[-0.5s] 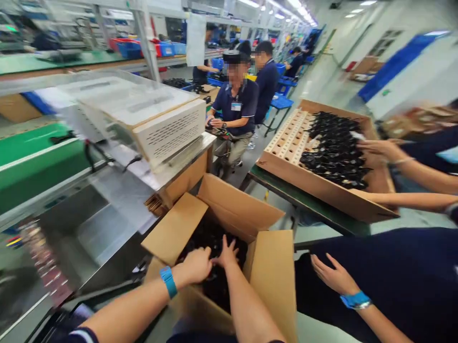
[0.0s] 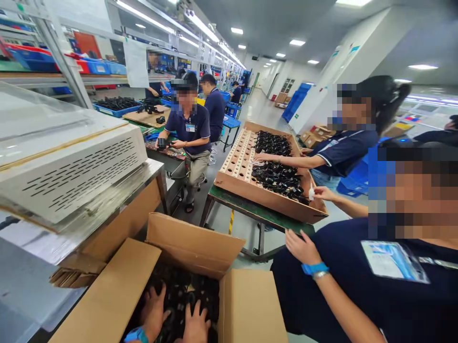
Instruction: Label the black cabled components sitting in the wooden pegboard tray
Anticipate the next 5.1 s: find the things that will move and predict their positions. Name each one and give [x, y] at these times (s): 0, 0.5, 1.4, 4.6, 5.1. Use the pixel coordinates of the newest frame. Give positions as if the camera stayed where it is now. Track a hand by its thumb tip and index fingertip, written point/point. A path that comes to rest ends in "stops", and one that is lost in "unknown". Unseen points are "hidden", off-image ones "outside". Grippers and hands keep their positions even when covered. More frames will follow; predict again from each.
bunch of black plastic parts: hidden hidden [157, 336] [335, 152] hidden
bunch of black plastic parts: hidden hidden [197, 322] [313, 134] hidden
left hand: [161, 310]/[165, 284] [159, 312]/[167, 295] [165, 324]/[163, 313] [341, 150]/[336, 155] [306, 144]/[297, 150]

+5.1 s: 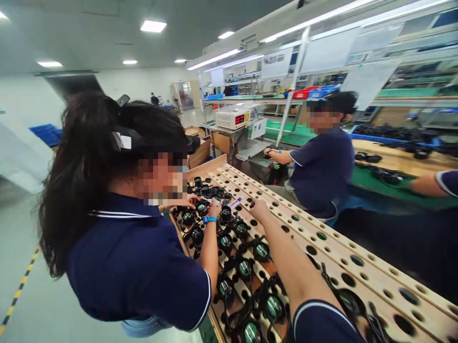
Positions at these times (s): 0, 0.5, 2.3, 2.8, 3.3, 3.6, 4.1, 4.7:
white glue tube with red label: [236, 203] hidden hidden hidden hidden hidden outside outside
left hand: [225, 247]/[230, 244] [205, 201]/[219, 204] unknown

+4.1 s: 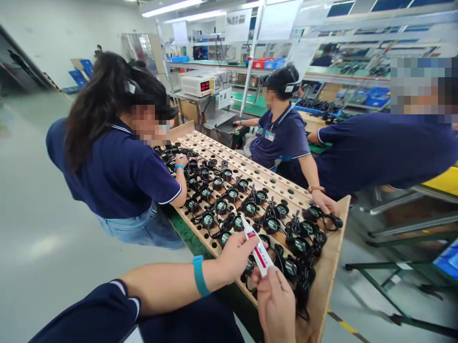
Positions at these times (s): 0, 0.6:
white glue tube with red label: [256, 247] [211, 243]
left hand: [264, 237]/[265, 248] [216, 255]/[212, 263]
right hand: [265, 266]/[258, 264] [218, 283]/[224, 274]

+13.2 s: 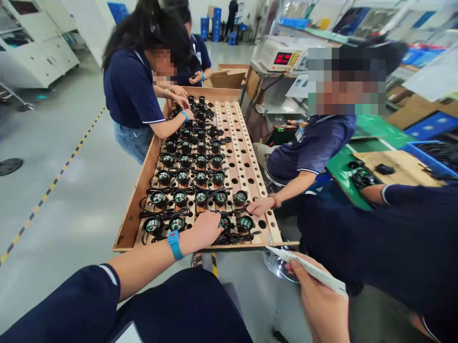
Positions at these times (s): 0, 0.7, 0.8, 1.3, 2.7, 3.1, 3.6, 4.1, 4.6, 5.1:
white glue tube with red label: [309, 269] [243, 209] [236, 210] [229, 216] [232, 216] [231, 215] [233, 214] [265, 208] [261, 213] [238, 220]
left hand: [221, 230]/[218, 225] [239, 240]/[228, 238] [245, 244]/[230, 238] [247, 244]/[230, 238] [246, 244]/[231, 239] [246, 243]/[231, 239] [246, 244]/[231, 238] [246, 243]/[230, 236] [237, 239]/[227, 233] [215, 231]/[219, 232]
right hand: [293, 262]/[295, 255] [237, 212]/[236, 213] [231, 214]/[230, 216] [225, 219]/[224, 222] [229, 219]/[227, 221] [227, 218]/[226, 221] [228, 216]/[226, 218] [257, 213]/[256, 212] [254, 218]/[252, 216] [234, 223]/[231, 224]

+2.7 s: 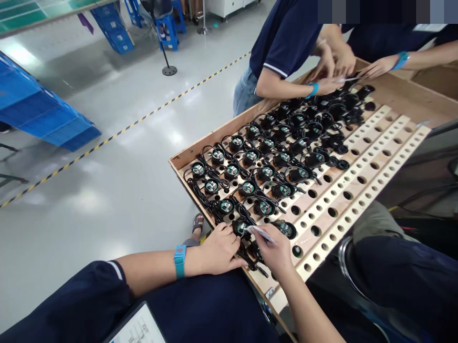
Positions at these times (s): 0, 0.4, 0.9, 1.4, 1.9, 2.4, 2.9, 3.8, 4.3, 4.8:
white glue tube with red label: [261, 233] [260, 231] [263, 233] [307, 274] [295, 270] [262, 243] [261, 244] [285, 267] [284, 270] [285, 274]
left hand: [247, 267]/[238, 245] [248, 266]/[239, 244] [247, 267]/[240, 244] [248, 267]/[241, 242] [244, 253]/[241, 237] [233, 223]/[235, 228] [235, 225]/[236, 230] [242, 231]/[242, 230] stops
right hand: [255, 231]/[251, 230] [254, 229]/[251, 230] [257, 229]/[254, 228] [290, 264]/[291, 263] [281, 262]/[280, 259] [256, 240]/[252, 236] [256, 240]/[252, 237] [274, 260]/[273, 257] [276, 262]/[275, 256] [275, 266]/[272, 263]

